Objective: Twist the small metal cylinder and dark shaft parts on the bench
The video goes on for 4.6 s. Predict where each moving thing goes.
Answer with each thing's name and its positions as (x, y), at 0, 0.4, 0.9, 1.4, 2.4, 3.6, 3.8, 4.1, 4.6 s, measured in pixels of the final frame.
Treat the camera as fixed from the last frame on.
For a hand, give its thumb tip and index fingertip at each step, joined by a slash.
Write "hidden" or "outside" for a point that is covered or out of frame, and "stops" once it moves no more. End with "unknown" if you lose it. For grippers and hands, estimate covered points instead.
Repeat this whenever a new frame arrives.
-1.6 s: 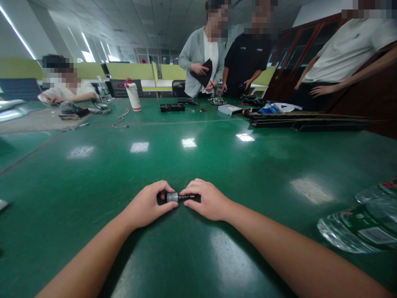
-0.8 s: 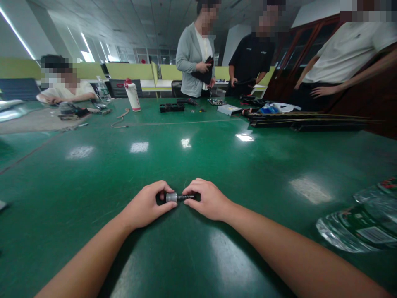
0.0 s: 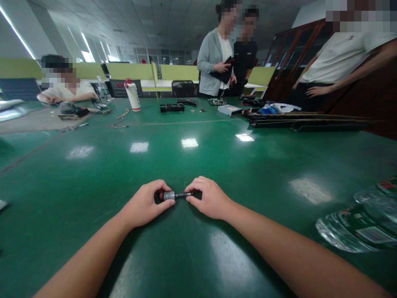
left hand: (174, 201)/(170, 197) (172, 200)/(170, 196) (172, 200)/(169, 195) (171, 199)/(168, 195) (172, 201)/(169, 196) (178, 206)/(179, 197) stops

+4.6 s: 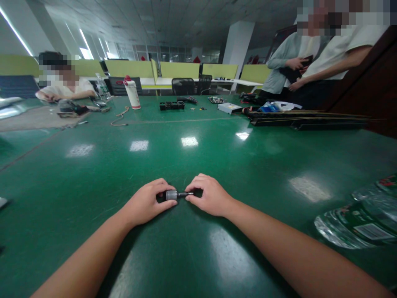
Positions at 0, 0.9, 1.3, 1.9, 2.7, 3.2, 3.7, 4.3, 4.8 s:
right hand: (187, 197)/(185, 195) (191, 195)/(189, 193) (196, 193)/(194, 191) (189, 202)/(180, 191) (183, 202)/(179, 194) stops

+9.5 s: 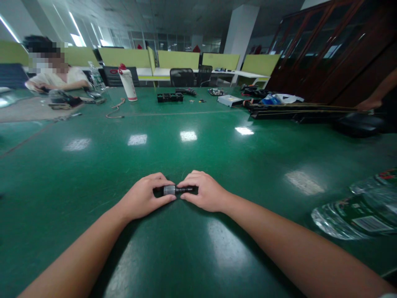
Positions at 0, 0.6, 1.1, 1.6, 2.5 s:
right hand: (182, 197)/(176, 189) (182, 196)/(177, 190) (183, 196)/(179, 190) (183, 196)/(181, 191) (189, 189)/(188, 187)

